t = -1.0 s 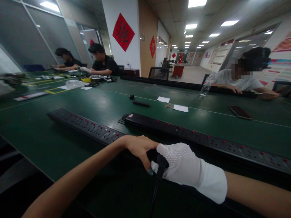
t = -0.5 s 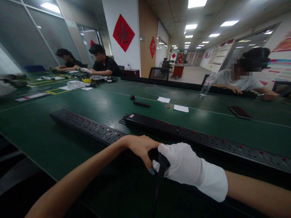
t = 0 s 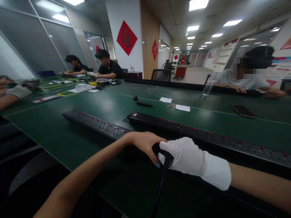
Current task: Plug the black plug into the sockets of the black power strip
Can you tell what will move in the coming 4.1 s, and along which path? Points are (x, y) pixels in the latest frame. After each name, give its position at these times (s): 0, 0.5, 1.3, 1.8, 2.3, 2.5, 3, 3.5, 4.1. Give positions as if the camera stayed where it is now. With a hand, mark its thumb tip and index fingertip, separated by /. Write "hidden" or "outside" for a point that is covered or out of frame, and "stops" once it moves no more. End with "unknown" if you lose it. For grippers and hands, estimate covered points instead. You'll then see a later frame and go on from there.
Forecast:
black plug with cord: (167, 158) (194, 164) (169, 160) stops
long black power strip: (158, 150) (169, 156) (163, 154) (163, 153) (163, 153) (163, 154) (163, 152) (164, 154) (163, 154)
left hand: (158, 166)/(171, 150) (171, 173)/(179, 149) (166, 172)/(173, 157) (166, 173)/(172, 155) (166, 172)/(171, 155) (166, 172)/(171, 155) (167, 171)/(171, 154) (166, 169)/(169, 154) (166, 169)/(169, 154)
right hand: (164, 156)/(166, 151) (180, 155)/(183, 156) (164, 162)/(166, 150) (164, 159)/(167, 150) stops

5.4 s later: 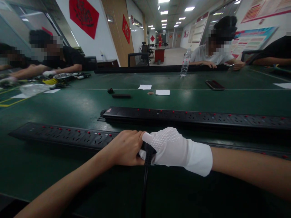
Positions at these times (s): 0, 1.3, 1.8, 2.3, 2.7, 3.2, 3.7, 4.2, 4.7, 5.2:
left hand: (148, 156)/(143, 143) (153, 168)/(144, 142) (152, 160)/(145, 139) (151, 160)/(145, 139) (154, 162)/(146, 137) (154, 167)/(142, 140) (155, 163)/(141, 142) (152, 155)/(141, 143) (152, 156)/(142, 142) (153, 158)/(142, 142)
right hand: (142, 155)/(146, 140) (144, 152)/(146, 140) (145, 155)/(145, 138) (145, 155)/(144, 136) (145, 154)/(145, 137) (146, 150)/(146, 138) stops

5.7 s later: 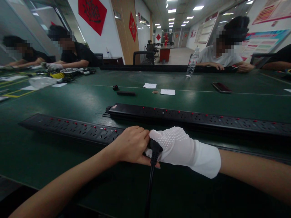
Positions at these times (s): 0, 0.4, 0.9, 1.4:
black plug with cord: (156, 148) (156, 147) (160, 149) (184, 151)
left hand: (159, 167)/(145, 142) (159, 167)/(144, 142) (159, 165)/(153, 138) (150, 158)/(162, 133)
right hand: (149, 150)/(153, 140) (149, 150)/(153, 141) (154, 150)/(156, 142) (166, 141)/(172, 142)

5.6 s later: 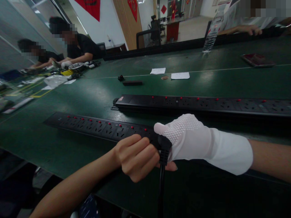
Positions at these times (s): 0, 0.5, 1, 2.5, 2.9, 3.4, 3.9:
black plug with cord: hidden hidden (165, 144) (166, 142) (167, 143) (165, 130) (145, 145)
left hand: (164, 158)/(150, 156) (164, 158)/(150, 155) (170, 155)/(151, 146) (174, 159)/(155, 137) (164, 160)/(155, 135) (146, 159)/(154, 127) (142, 154)/(149, 133)

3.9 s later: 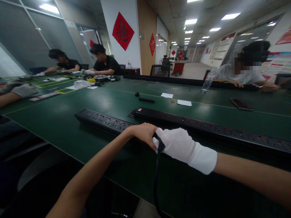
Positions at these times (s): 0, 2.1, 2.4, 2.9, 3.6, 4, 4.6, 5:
black plug with cord: (160, 144) hidden (162, 142) (184, 148) (183, 147) stops
long black power strip: (166, 142) (170, 140) (171, 140) (176, 142) (175, 141) stops
left hand: (156, 151)/(160, 138) (161, 146)/(160, 139) (160, 150)/(164, 137) (171, 154)/(178, 134) (170, 151)/(177, 134) stops

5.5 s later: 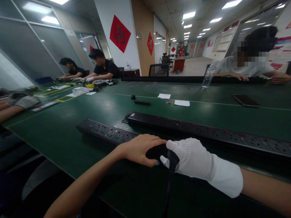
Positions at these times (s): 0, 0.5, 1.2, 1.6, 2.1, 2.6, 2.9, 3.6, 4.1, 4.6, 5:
right hand: (165, 156)/(170, 151) (167, 157)/(169, 151) (168, 160)/(170, 154) (168, 161)/(171, 154) (175, 165)/(172, 156) (176, 166)/(173, 157) (176, 165)/(172, 156) (173, 164)/(173, 156) (171, 162)/(173, 157) (169, 160)/(173, 155) (168, 161)/(171, 153)

